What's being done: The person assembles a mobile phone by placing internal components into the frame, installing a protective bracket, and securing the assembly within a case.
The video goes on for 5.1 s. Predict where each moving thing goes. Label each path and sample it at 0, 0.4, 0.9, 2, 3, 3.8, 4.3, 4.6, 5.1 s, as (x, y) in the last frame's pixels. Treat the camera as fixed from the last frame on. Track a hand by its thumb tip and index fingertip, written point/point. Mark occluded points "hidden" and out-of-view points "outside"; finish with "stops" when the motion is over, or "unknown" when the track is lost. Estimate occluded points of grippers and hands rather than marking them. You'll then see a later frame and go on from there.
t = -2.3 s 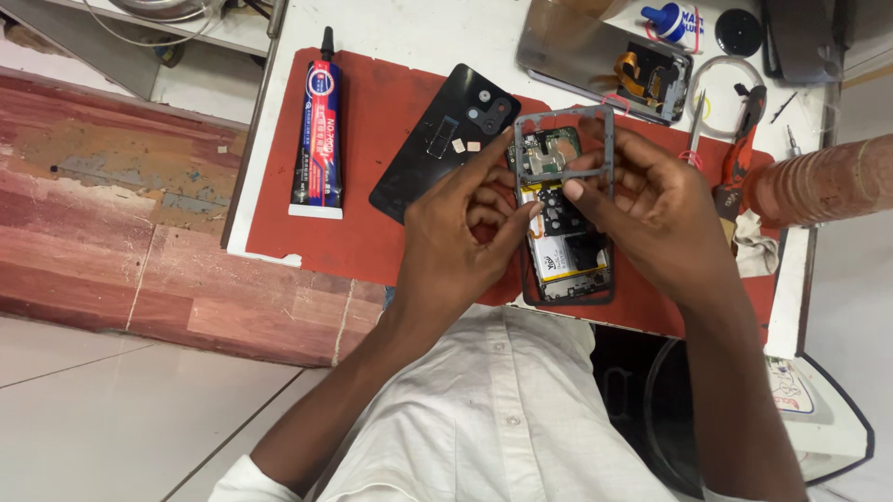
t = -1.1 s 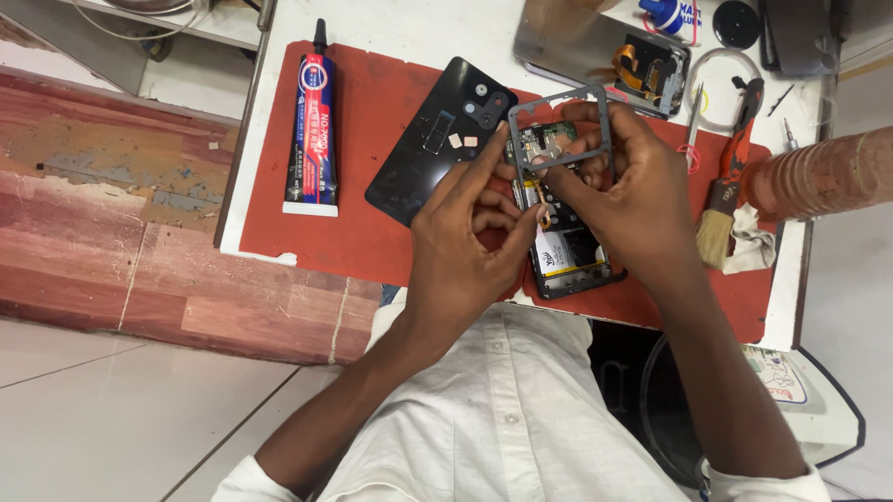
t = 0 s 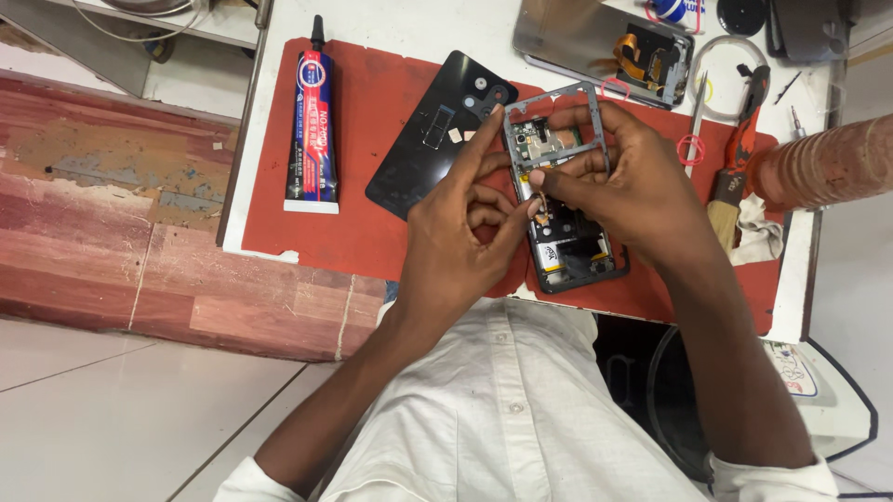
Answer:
left hand: (532, 202)/(494, 106) (541, 204)/(495, 104) (538, 202)/(486, 99) (540, 206)/(478, 101) (556, 207)/(457, 108) (552, 213)/(466, 107) (554, 214)/(469, 107) (569, 222)/(490, 115) (567, 221)/(471, 115)

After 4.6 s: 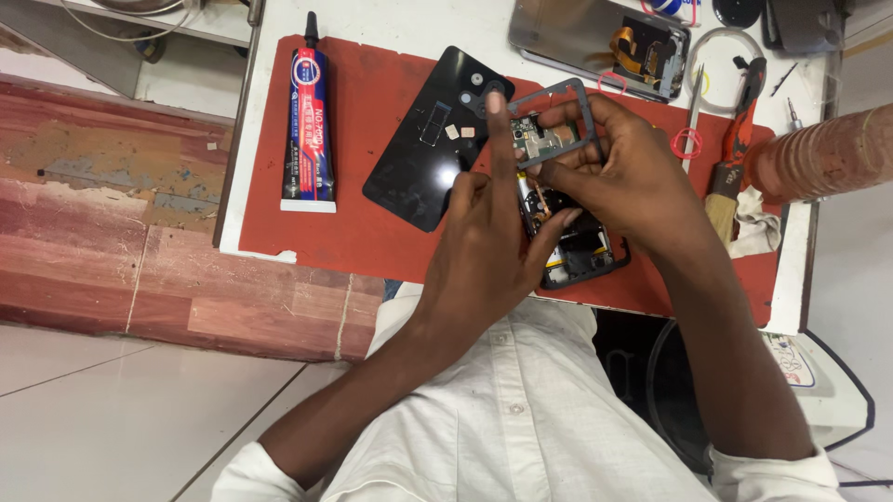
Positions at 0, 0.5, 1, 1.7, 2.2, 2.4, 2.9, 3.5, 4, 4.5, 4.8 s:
left hand: (569, 218)/(488, 111) (567, 217)/(469, 112) (564, 216)/(464, 108) (579, 230)/(494, 113) (580, 230)/(480, 105) (574, 222)/(472, 103) (591, 263)/(562, 132) (521, 184)/(482, 105) (515, 163)/(513, 113) (517, 166)/(519, 118) (521, 160)/(520, 115)
right hand: (539, 171)/(546, 123) (540, 171)/(547, 125) (532, 169)/(542, 124) (538, 172)/(544, 124) (539, 172)/(548, 127) (539, 169)/(549, 125) (557, 161)/(547, 121) (574, 154)/(567, 113) stops

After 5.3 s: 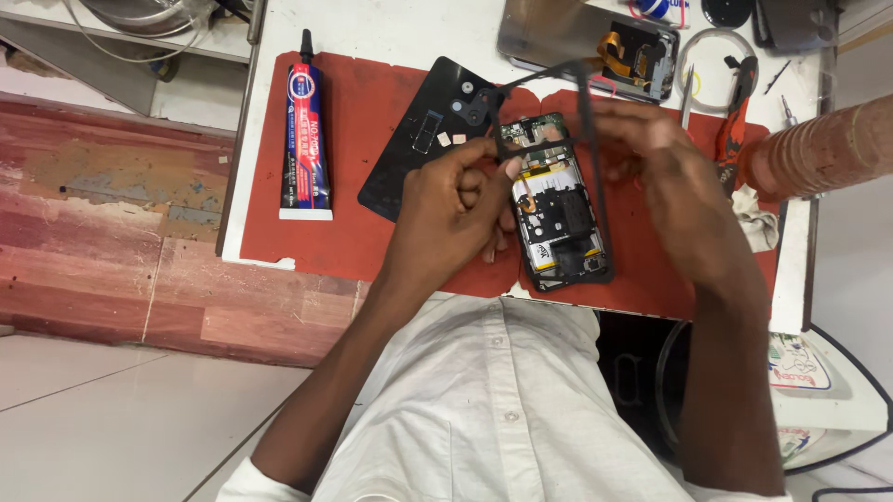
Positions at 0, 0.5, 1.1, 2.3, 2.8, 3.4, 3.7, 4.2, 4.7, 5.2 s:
gray plastic phone frame: (554, 179) (531, 192) (533, 183) (541, 181) (554, 193) (550, 197) (550, 197) (554, 202) (590, 194) (649, 193)
open phone body with battery: (553, 201) (553, 201) (553, 201) (549, 200) (552, 199) (549, 199) (549, 199) (554, 202) (590, 198) (638, 200)
black protective motherboard bracket: (557, 223) (588, 212) (540, 146) (533, 146) (533, 146) (536, 148) (533, 147) (535, 151) (598, 143) (671, 159)
left hand: (520, 166)/(525, 162) (510, 174)/(514, 143) (508, 176)/(497, 115) (513, 178)/(495, 115) (523, 185)/(475, 101) (568, 306)/(536, 168) (559, 301)/(555, 205) (560, 303)/(561, 234) (560, 234)/(548, 176) (631, 156)/(628, 105)
right hand: (587, 166)/(593, 119) (614, 200)/(621, 179) (559, 123)/(559, 105) (605, 157)/(585, 128) (601, 215)/(605, 177) (601, 215)/(606, 187) (597, 216)/(599, 191) (560, 111)/(553, 102) (643, 104)/(627, 100) (735, 110)/(747, 88)

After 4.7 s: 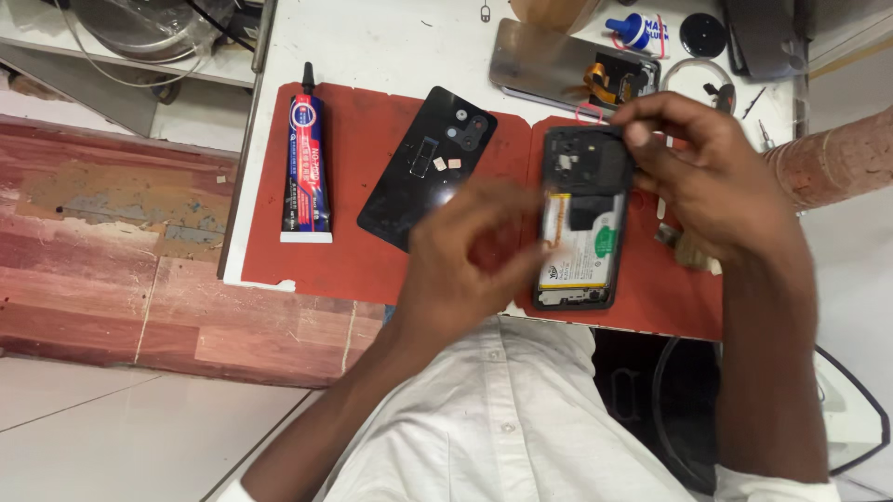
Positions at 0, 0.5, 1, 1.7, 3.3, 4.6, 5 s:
gray plastic phone frame: (580, 216) (634, 217) (560, 206) (551, 223) (552, 222) (586, 188) (653, 199)
open phone body with battery: (580, 219) (630, 222) (560, 207) (551, 223) (552, 223) (586, 193) (650, 206)
black protective motherboard bracket: (586, 169) (652, 187) (555, 153) (542, 166) (541, 164) (601, 147) (665, 184)
flat yellow packet: hidden hidden outside outside outside (634, 134) (740, 121)
left hand: (553, 255)/(540, 200) (616, 185)/(612, 138) (509, 122)/(543, 150) (497, 138)/(534, 163) (496, 139)/(535, 159) (565, 108)/(590, 105) (639, 168)/(643, 139)
right hand: (627, 133)/(612, 129) (708, 142)/(718, 123) outside unknown

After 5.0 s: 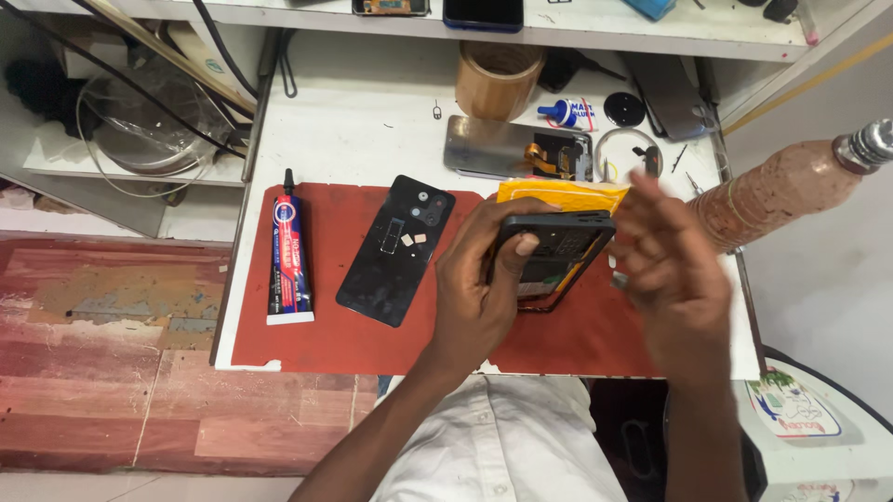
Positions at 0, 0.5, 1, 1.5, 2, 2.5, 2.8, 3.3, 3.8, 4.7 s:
gray plastic phone frame: (553, 257) (552, 256) (556, 266) (549, 267) (544, 235) (500, 204) (500, 204) (489, 203) (577, 257) (569, 270)
open phone body with battery: (551, 262) (549, 263) (553, 273) (546, 274) (544, 237) (500, 206) (500, 207) (489, 204) (577, 257) (569, 270)
black protective motherboard bracket: (558, 244) (558, 242) (563, 255) (559, 254) (551, 193) (485, 159) (478, 162) (443, 172) (519, 288) (546, 328)
flat yellow packet: (561, 204) (557, 212) (555, 226) (555, 225) (549, 216) (496, 179) (500, 190) (493, 188) (573, 224) (585, 239)
left hand: (533, 235)/(539, 210) (520, 245)/(528, 205) (525, 256)/(531, 215) (516, 241)/(522, 217) (508, 239)/(512, 212) (473, 216)/(475, 198) (472, 222)/(477, 202) (467, 234)/(467, 216) (456, 233)/(467, 195) (546, 238)/(533, 167)
right hand: (641, 249)/(641, 195) (600, 240)/(607, 200) (607, 246)/(609, 213) (604, 244)/(607, 215) (572, 239)/(558, 222) (565, 259)/(561, 224) (569, 269)/(560, 247) (549, 281)/(557, 233) (660, 230)/(652, 211) (618, 224)/(610, 196)

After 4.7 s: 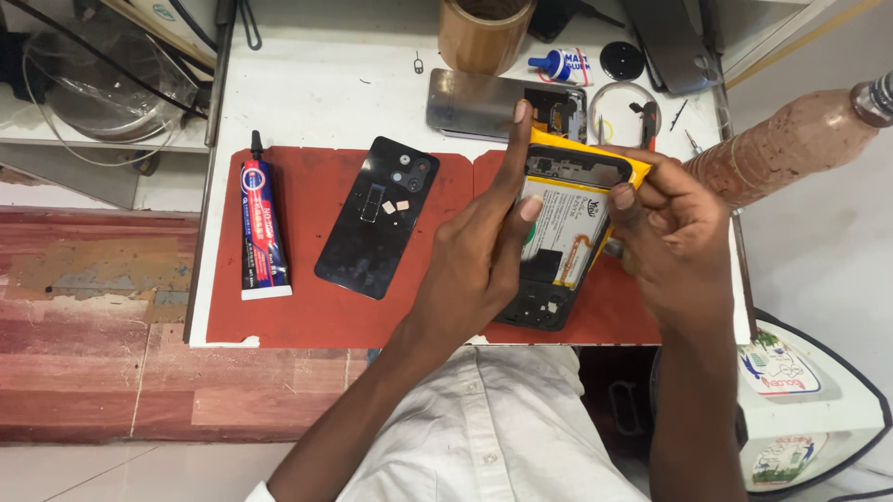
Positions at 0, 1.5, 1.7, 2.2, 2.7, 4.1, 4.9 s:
gray plastic phone frame: (561, 237) (563, 270) (567, 273) (606, 236) (600, 235) (595, 289) (611, 299)
open phone body with battery: (561, 237) (563, 272) (567, 275) (600, 241) (596, 240) (595, 291) (611, 298)
flat yellow packet: (579, 202) (546, 245) (544, 243) (606, 219) (610, 220) (603, 277) (608, 282)
left hand: (536, 202)/(521, 121) (521, 268)/(560, 234) (533, 274)/(567, 234) (520, 253)/(564, 208) (545, 245)/(567, 186) (538, 269)/(551, 244) (536, 284)/(559, 267)
right hand: (616, 185)/(607, 155) (581, 270)/(596, 228) (607, 264)/(601, 238) (588, 220)/(631, 184) (634, 225)/(639, 215) (625, 293)/(616, 271) (593, 304)/(637, 264)

